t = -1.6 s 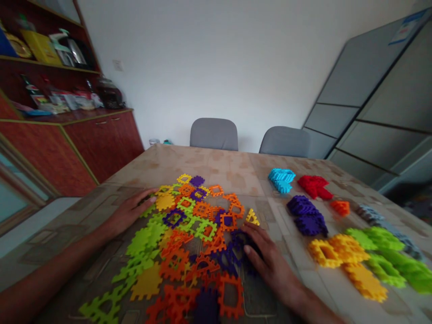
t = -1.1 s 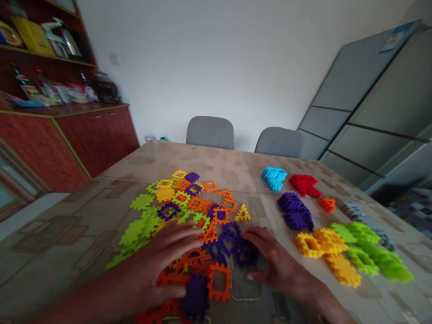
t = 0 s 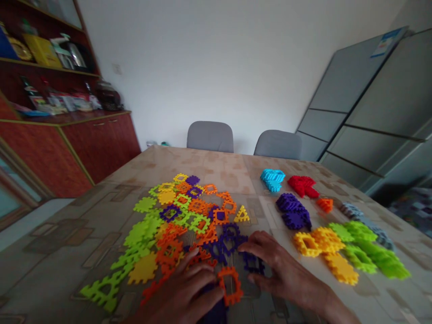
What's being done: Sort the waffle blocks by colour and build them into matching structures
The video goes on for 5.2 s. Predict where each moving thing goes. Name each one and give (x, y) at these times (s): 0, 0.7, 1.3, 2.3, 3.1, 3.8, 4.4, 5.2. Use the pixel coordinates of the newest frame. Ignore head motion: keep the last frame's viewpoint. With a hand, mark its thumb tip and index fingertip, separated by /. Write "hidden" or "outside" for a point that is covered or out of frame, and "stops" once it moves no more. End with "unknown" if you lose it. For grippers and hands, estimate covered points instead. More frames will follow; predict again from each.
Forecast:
solid purple square waffle block: (212, 306) (183, 239) (222, 315) (223, 300) stops
purple square frame waffle block: (253, 263) (247, 285) (245, 286) (249, 285) (255, 286) stops
purple square frame waffle block: hidden (249, 245) (249, 245) (249, 245) (251, 245) (258, 251) (259, 277) (259, 279)
left hand: outside/(227, 292) (178, 245)/(184, 223) outside/(225, 317) outside/(225, 295) (201, 289)/(225, 275) outside/(230, 295) (215, 323)/(223, 284) (214, 320)/(223, 285)
right hand: (252, 276)/(238, 251) (265, 312)/(245, 277) (260, 309)/(239, 269) (257, 307)/(241, 272) (254, 260)/(249, 236) (262, 269)/(255, 247) (270, 299)/(253, 269) (268, 301)/(250, 263)

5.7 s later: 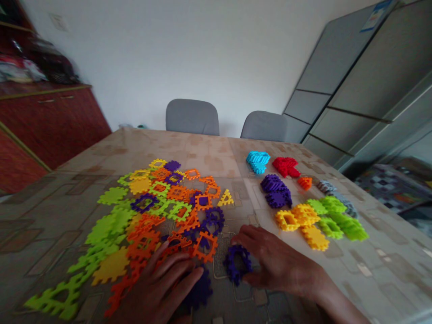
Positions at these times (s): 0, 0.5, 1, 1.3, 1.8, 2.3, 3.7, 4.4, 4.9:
purple square frame waffle block: (237, 266) (238, 270) (242, 250) (244, 251) (243, 250) (243, 250) (243, 250) hidden hidden
purple square frame waffle block: (238, 261) (238, 266) (242, 247) (244, 249) (243, 248) (243, 248) (243, 248) hidden hidden
purple square frame waffle block: (214, 217) (214, 217) (214, 217) (214, 217) (214, 217) (213, 217) (219, 214) (244, 247) (243, 248)
left hand: (193, 308)/(203, 272) (193, 306)/(204, 273) (193, 307)/(203, 273) (195, 310)/(203, 271) (179, 275)/(189, 246) (187, 269)/(199, 251) (186, 270)/(198, 260) (185, 270)/(196, 255) unknown
right hand: (246, 282)/(231, 247) (249, 287)/(229, 262) (239, 268)/(232, 234) (249, 282)/(233, 232) (244, 270)/(229, 234) (217, 231)/(210, 219) (224, 229)/(218, 210) (255, 266)/(239, 237) (228, 241)/(212, 224)

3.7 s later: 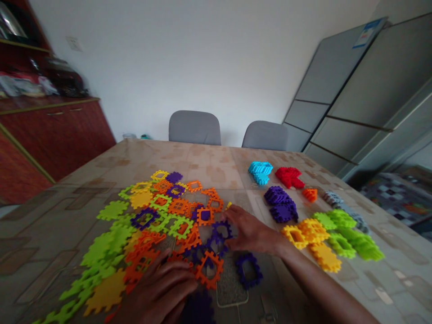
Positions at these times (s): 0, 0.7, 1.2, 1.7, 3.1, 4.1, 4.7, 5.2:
purple square frame waffle block: (222, 230) (250, 268) (249, 270) (249, 270) hidden hidden hidden hidden
purple square frame waffle block: (217, 245) (217, 245) (218, 244) (228, 231) (247, 263) hidden hidden hidden
purple square frame waffle block: (175, 191) (175, 191) (175, 191) (175, 191) (181, 197) (251, 266) stops
purple square frame waffle block: (145, 218) (145, 218) (145, 218) (145, 218) (145, 218) (145, 218) (145, 217) (176, 233)
right hand: (228, 247)/(221, 225) (262, 291)/(244, 257) (232, 261)/(215, 242) (234, 246)/(224, 227) unknown

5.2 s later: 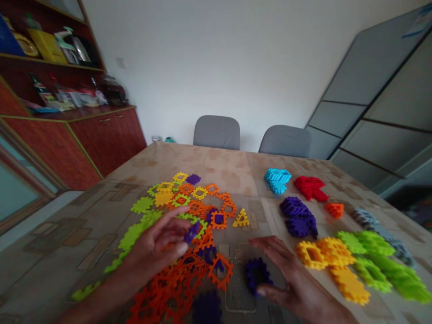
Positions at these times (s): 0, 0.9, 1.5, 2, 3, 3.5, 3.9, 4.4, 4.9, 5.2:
purple square frame waffle block: (192, 233) (267, 271) (260, 276) (260, 276) (259, 277) (259, 277) (262, 277) (308, 218) (317, 199) (307, 201)
left hand: (186, 238)/(187, 211) (196, 240)/(199, 232) (194, 254)/(202, 250) (197, 261)/(208, 258) (239, 299)/(253, 248) (242, 296)/(259, 248) (243, 290)/(264, 247) (298, 230)/(310, 196) (310, 199)/(313, 187) (279, 196)/(282, 187)
right hand: (258, 295)/(248, 245) (280, 289)/(259, 254) (263, 308)/(249, 260) (265, 305)/(250, 261) (270, 314)/(255, 263) (268, 308)/(255, 262) (268, 307)/(257, 263) (312, 232)/(300, 215) (323, 210)/(314, 202) (314, 213)/(306, 206)

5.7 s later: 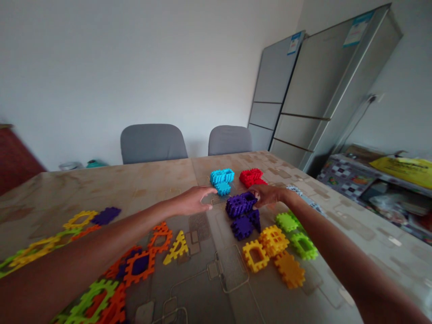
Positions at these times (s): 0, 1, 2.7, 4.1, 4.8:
solid purple square waffle block: (106, 216) (106, 216) (108, 214) outside outside
solid purple square waffle block: (137, 264) (137, 264) (137, 264) (161, 289) (173, 314)
left hand: (215, 207)/(219, 195) (218, 216)/(221, 203) (116, 216)/(120, 205) outside outside
right hand: (256, 209)/(246, 200) (251, 201)/(250, 200) (148, 310)/(116, 309) (168, 291)/(170, 295) outside/(165, 284)

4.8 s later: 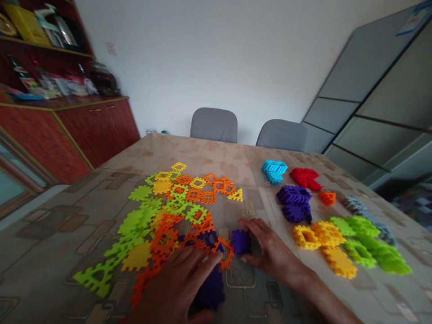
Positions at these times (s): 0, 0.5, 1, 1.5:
solid purple square waffle block: (241, 241) (210, 283) stops
left hand: (207, 320)/(222, 257) (183, 226)/(189, 209) (173, 209)/(180, 204) (185, 226)/(192, 230)
right hand: (245, 258)/(236, 222) (219, 315)/(207, 249) (231, 261)/(220, 254) (225, 228)/(215, 231)

